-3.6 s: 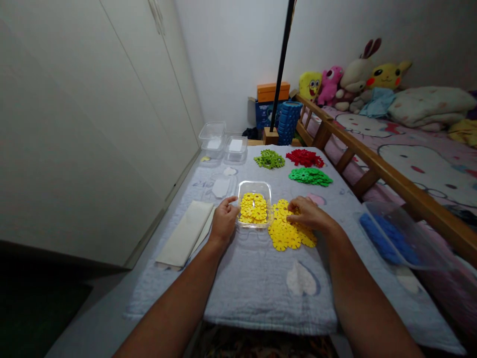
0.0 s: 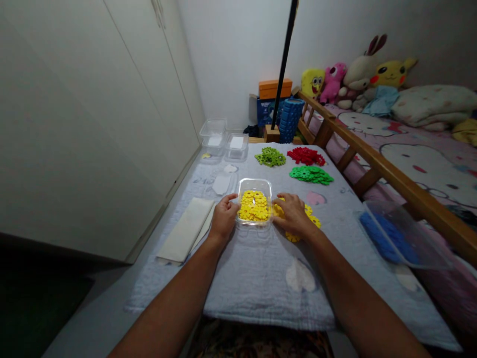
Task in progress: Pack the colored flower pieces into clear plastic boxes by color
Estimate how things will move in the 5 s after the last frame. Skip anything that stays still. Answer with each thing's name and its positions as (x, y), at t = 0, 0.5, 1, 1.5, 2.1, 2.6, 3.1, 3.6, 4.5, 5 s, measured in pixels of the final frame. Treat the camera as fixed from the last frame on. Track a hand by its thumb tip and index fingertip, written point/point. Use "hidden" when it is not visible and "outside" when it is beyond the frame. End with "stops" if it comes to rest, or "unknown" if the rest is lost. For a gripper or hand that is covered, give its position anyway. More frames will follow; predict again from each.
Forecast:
yellow flower piece: hidden (283, 209) (286, 199) (265, 202) hidden hidden hidden hidden hidden hidden
yellow flower piece: hidden hidden hidden hidden hidden (287, 199) (266, 203) hidden hidden hidden
yellow flower piece: hidden hidden hidden hidden hidden hidden hidden (293, 207) (290, 203) (265, 201)
right hand: (273, 215)/(271, 205) (282, 213)/(279, 205) (288, 198)/(287, 200) (272, 205)/(269, 201) (290, 210)/(290, 205) (288, 199)/(291, 201) (272, 204)/(270, 205) (292, 207)/(291, 205) (290, 202)/(292, 204) (270, 201)/(268, 203)

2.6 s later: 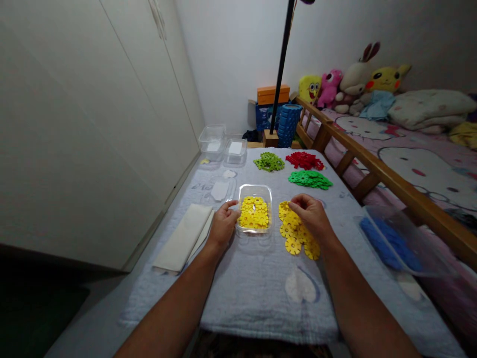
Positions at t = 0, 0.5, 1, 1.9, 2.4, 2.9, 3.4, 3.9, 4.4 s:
yellow flower piece: (285, 205) (264, 209) hidden hidden hidden hidden hidden hidden hidden
yellow flower piece: hidden hidden (292, 212) (289, 209) (264, 208) hidden hidden hidden hidden
right hand: (287, 204)/(290, 207) (270, 211)/(268, 212) (291, 213)/(291, 210) (289, 208)/(291, 210) (269, 207)/(267, 209) (296, 203)/(294, 202) (292, 217)/(289, 212) (288, 203)/(291, 206) (277, 204)/(275, 207)

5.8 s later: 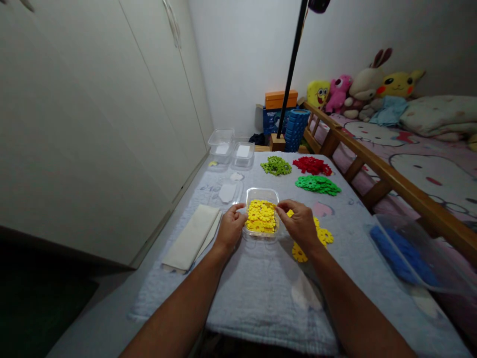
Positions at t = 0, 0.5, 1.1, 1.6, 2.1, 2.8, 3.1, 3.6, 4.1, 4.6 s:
yellow flower piece: hidden hidden (288, 221) (288, 210) hidden hidden hidden hidden hidden hidden
yellow flower piece: hidden hidden hidden hidden hidden hidden (297, 224) (276, 203) hidden hidden
right hand: (277, 209)/(275, 212) (299, 206)/(296, 205) (289, 224)/(289, 217) (290, 210)/(292, 214) (278, 206)/(276, 205) (299, 229)/(299, 221) (299, 224)/(300, 224) (282, 205)/(282, 208) (281, 204)/(278, 205) (292, 227)/(291, 221)

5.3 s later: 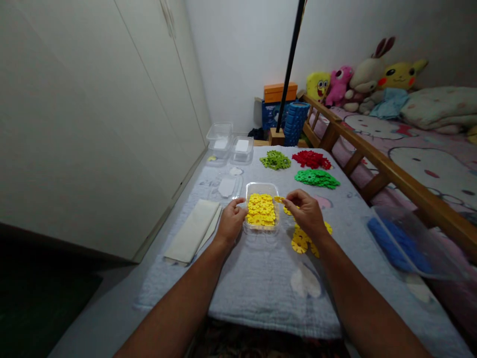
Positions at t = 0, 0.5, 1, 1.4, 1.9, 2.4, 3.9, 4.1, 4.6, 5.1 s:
yellow flower piece: hidden hidden (288, 210) (288, 211) (271, 215) hidden hidden hidden hidden hidden
yellow flower piece: hidden hidden hidden hidden hidden (289, 205) (289, 205) (289, 205) (291, 197) (265, 204)
right hand: (283, 200)/(287, 204) (273, 193)/(271, 196) (292, 209)/(292, 205) (291, 208)/(291, 208) (275, 211)/(275, 214) (297, 203)/(295, 200) (298, 198)/(296, 197) (294, 205)/(295, 201) (295, 198)/(293, 199) (272, 208)/(267, 198)

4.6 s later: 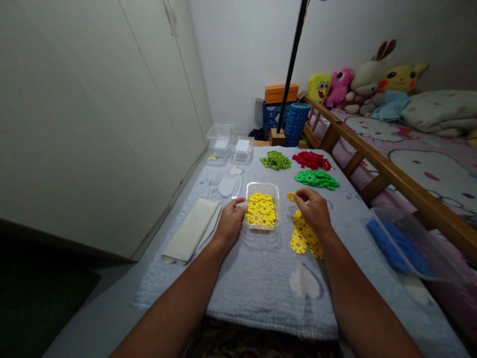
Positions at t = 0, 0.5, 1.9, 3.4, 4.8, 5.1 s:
yellow flower piece: (291, 197) (265, 203) hidden hidden hidden hidden
yellow flower piece: hidden hidden hidden hidden (289, 204) (267, 212)
right hand: (295, 198)/(293, 199) (272, 207)/(267, 197) (282, 201)/(280, 201) (295, 203)/(295, 204) (290, 203)/(289, 204) (273, 212)/(269, 211)

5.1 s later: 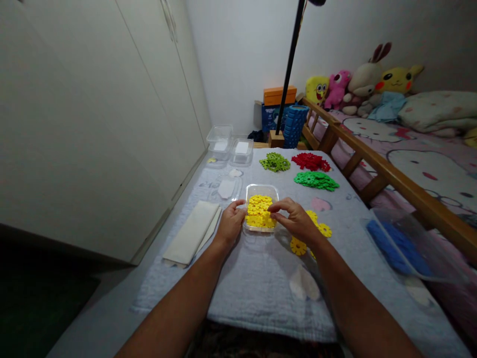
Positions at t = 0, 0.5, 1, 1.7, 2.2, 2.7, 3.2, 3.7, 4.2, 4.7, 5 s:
yellow flower piece: hidden (307, 217) (298, 215) (280, 210) hidden hidden hidden hidden hidden hidden hidden
yellow flower piece: hidden hidden hidden hidden hidden (307, 216) (302, 211) (263, 198) hidden hidden hidden
yellow flower piece: hidden hidden hidden hidden hidden hidden hidden hidden (300, 218) (299, 217) (288, 199)

